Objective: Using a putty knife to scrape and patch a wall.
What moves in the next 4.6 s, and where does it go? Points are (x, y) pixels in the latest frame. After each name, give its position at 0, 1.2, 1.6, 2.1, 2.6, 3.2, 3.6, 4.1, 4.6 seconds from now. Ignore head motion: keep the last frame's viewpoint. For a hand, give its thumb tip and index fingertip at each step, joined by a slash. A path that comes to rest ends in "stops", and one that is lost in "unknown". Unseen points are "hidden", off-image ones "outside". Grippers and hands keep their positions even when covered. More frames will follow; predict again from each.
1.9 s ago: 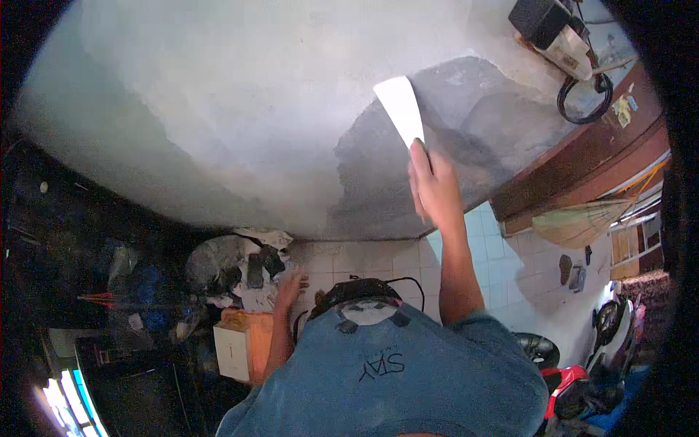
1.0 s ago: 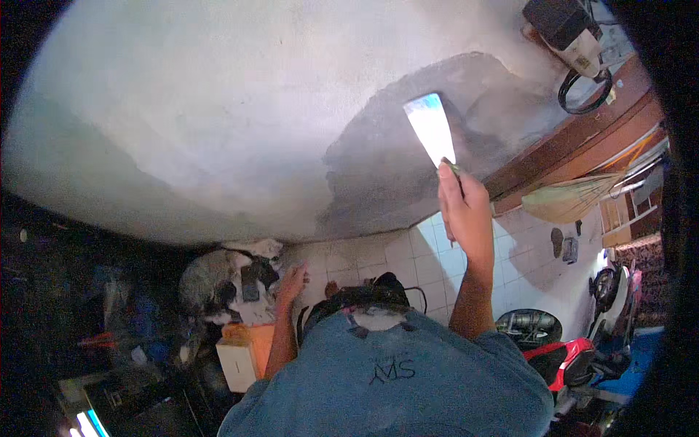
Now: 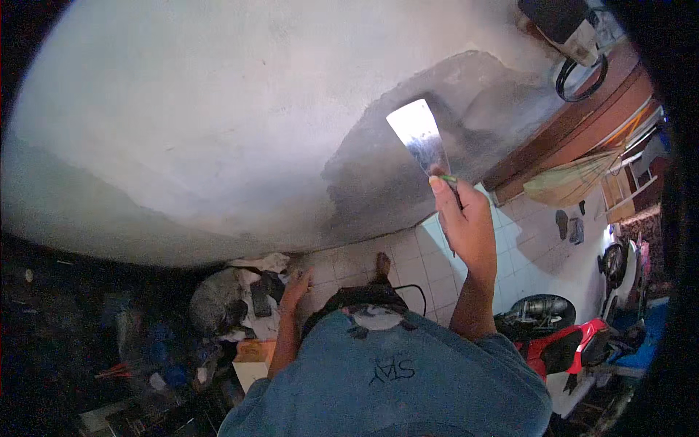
metal putty knife with green and black handle: (433, 162) (410, 143) (418, 151) (401, 146) (418, 153) (392, 166) (428, 192) (507, 186) (543, 141)
left hand: (308, 270)/(308, 275) (307, 282)/(304, 282) (312, 277)/(304, 271) (311, 274)/(312, 283) (310, 283)/(304, 277) (313, 287)/(308, 285) (341, 251)/(342, 255) (421, 235)/(418, 240) (414, 241)/(418, 246)
right hand: (426, 174)/(427, 186) (413, 165)/(416, 180) (419, 170)/(423, 183) (407, 167)/(417, 177) (409, 168)/(420, 179) (398, 181)/(411, 195) (439, 213)/(434, 217) (514, 202)/(503, 203) (547, 160)/(532, 156)

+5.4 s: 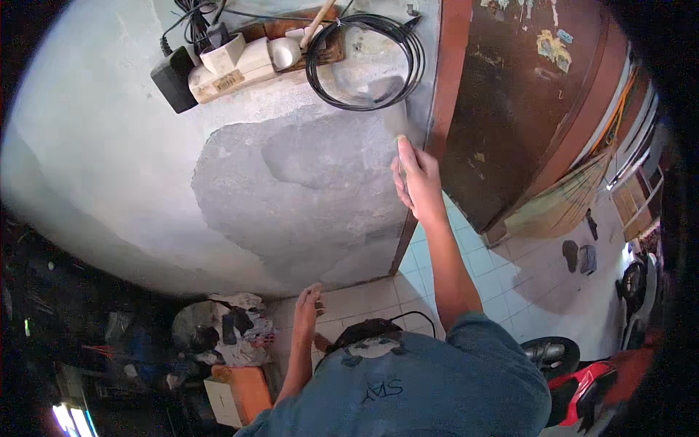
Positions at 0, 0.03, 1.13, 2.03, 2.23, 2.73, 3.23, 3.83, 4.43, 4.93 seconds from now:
metal putty knife with green and black handle: (398, 127) (396, 122) (362, 135) (299, 188) (280, 205) (278, 234) (244, 201) (221, 203) (282, 258) (256, 239)
left hand: (316, 291)/(320, 286) (315, 291)/(319, 286) (301, 293)/(305, 291) (260, 297)/(266, 299) (252, 298)/(257, 299) (233, 301)/(237, 301) (237, 306)/(241, 306) (237, 302)/(240, 301) (232, 310)/(236, 309) (234, 306)/(239, 307)
right hand: (406, 147)/(401, 175) (405, 145)/(400, 173) (370, 151)/(373, 183) (300, 197)/(303, 219) (279, 220)/(284, 204) (274, 250)/(283, 220) (248, 222)/(252, 189) (226, 222)/(227, 192) (278, 271)/(291, 244) (254, 254)/(265, 227)

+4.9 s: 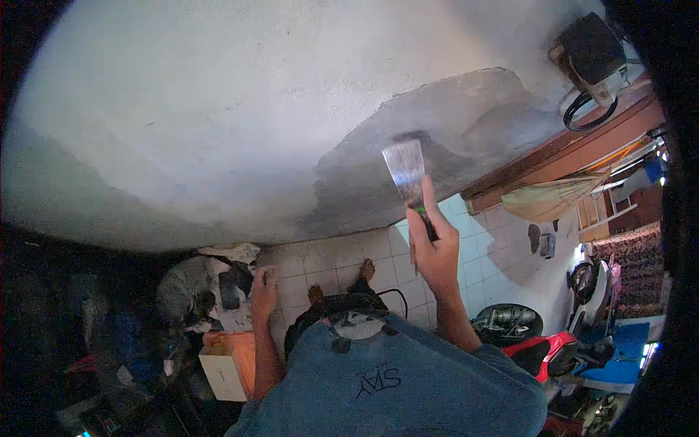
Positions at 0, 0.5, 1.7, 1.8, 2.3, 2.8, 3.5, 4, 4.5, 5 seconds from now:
metal putty knife with green and black handle: (412, 194) (433, 182) (441, 190) (426, 162) (433, 195) (433, 182) (424, 149) (411, 212) (380, 217) (393, 219)
left hand: (274, 270)/(273, 269) (274, 272)/(272, 269) (277, 271)/(278, 270) (276, 271)/(277, 270) (275, 278)/(271, 273) (270, 272)/(268, 269) (275, 273)/(274, 271) (288, 273)/(286, 271) (288, 243)/(283, 238) (321, 233)/(322, 231)
right hand: (411, 214)/(425, 181) (430, 201)/(444, 167) (438, 202)/(455, 168) (426, 180)/(442, 144) (430, 214)/(443, 181) (432, 198)/(443, 165) (425, 168)/(438, 133) (401, 231)/(395, 218) (391, 244)/(390, 225) (405, 248)/(403, 231)

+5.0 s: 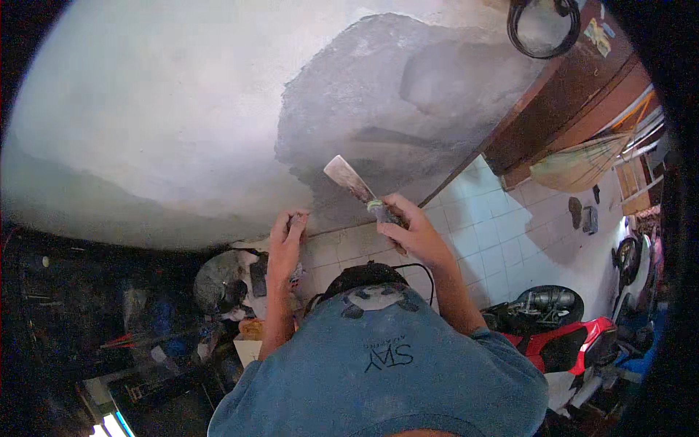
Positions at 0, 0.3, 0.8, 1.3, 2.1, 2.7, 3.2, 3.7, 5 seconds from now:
metal putty knife with green and black handle: (366, 197) (369, 207) (364, 217) (318, 206) (411, 119) (404, 106) (396, 96) (382, 100) (354, 115)
left hand: (302, 217)/(306, 215) (308, 221)/(310, 216) (296, 200)/(301, 200) (285, 190)/(278, 191) (90, 118)/(107, 125) (82, 128)/(102, 139) (85, 124)/(104, 135) (83, 126)/(101, 137) (75, 135)/(89, 132)
right hand: (381, 225)/(380, 208) (386, 238)/(383, 220) (392, 242)/(384, 214) (362, 214)/(365, 187) (466, 185)/(443, 183) (461, 159)/(434, 167) (466, 181)/(438, 181) (453, 175)/(428, 180) (434, 193)/(406, 190)

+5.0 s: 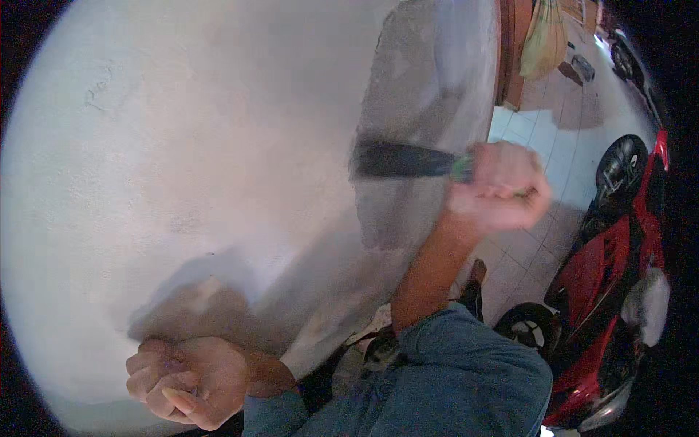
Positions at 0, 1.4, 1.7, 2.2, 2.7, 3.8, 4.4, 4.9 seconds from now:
metal putty knife with green and black handle: (440, 165) (447, 182) (447, 186) (446, 174) (448, 180) (435, 183) (420, 180) (520, 223)
left hand: (171, 399)/(181, 379) (187, 405)/(175, 379) (180, 390)/(171, 375) (183, 381)/(184, 372) (189, 397)/(188, 378) (195, 396)/(199, 378) (200, 383)/(218, 369) (277, 329)/(276, 290)
right hand: (556, 181)/(535, 197) (545, 177)/(527, 197) (545, 181)/(528, 200) (542, 177)/(529, 198) (543, 182)/(528, 195) (529, 168)/(511, 191) (521, 159)/(506, 178) (566, 164)/(564, 189)

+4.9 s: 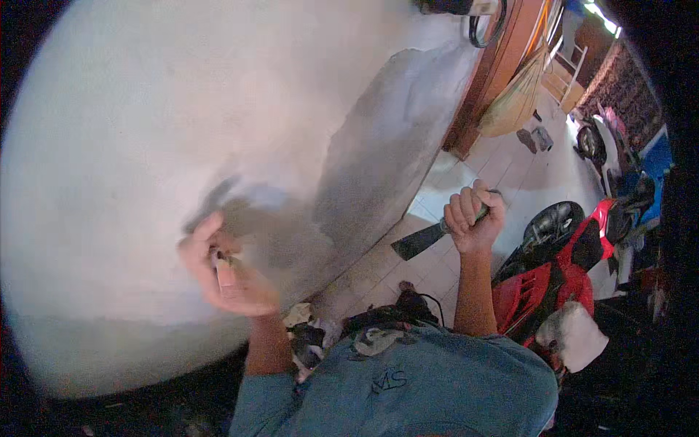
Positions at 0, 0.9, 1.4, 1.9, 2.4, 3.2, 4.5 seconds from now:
metal putty knife with green and black handle: (439, 231) (409, 245) (406, 164) (361, 155) (396, 160) (374, 164) (336, 152)
left hand: (231, 261)/(232, 232) (420, 244)/(415, 247) (369, 276)/(377, 269) (334, 303)/(338, 297) (328, 294)/(323, 285) (348, 289)/(349, 293) (321, 256)/(319, 258)
right hand: (486, 191)/(481, 210) (444, 264)/(432, 252) (424, 185)/(419, 179) (398, 174)/(385, 141) (410, 180)/(397, 152) (400, 178)/(388, 151) (351, 166)/(340, 145)

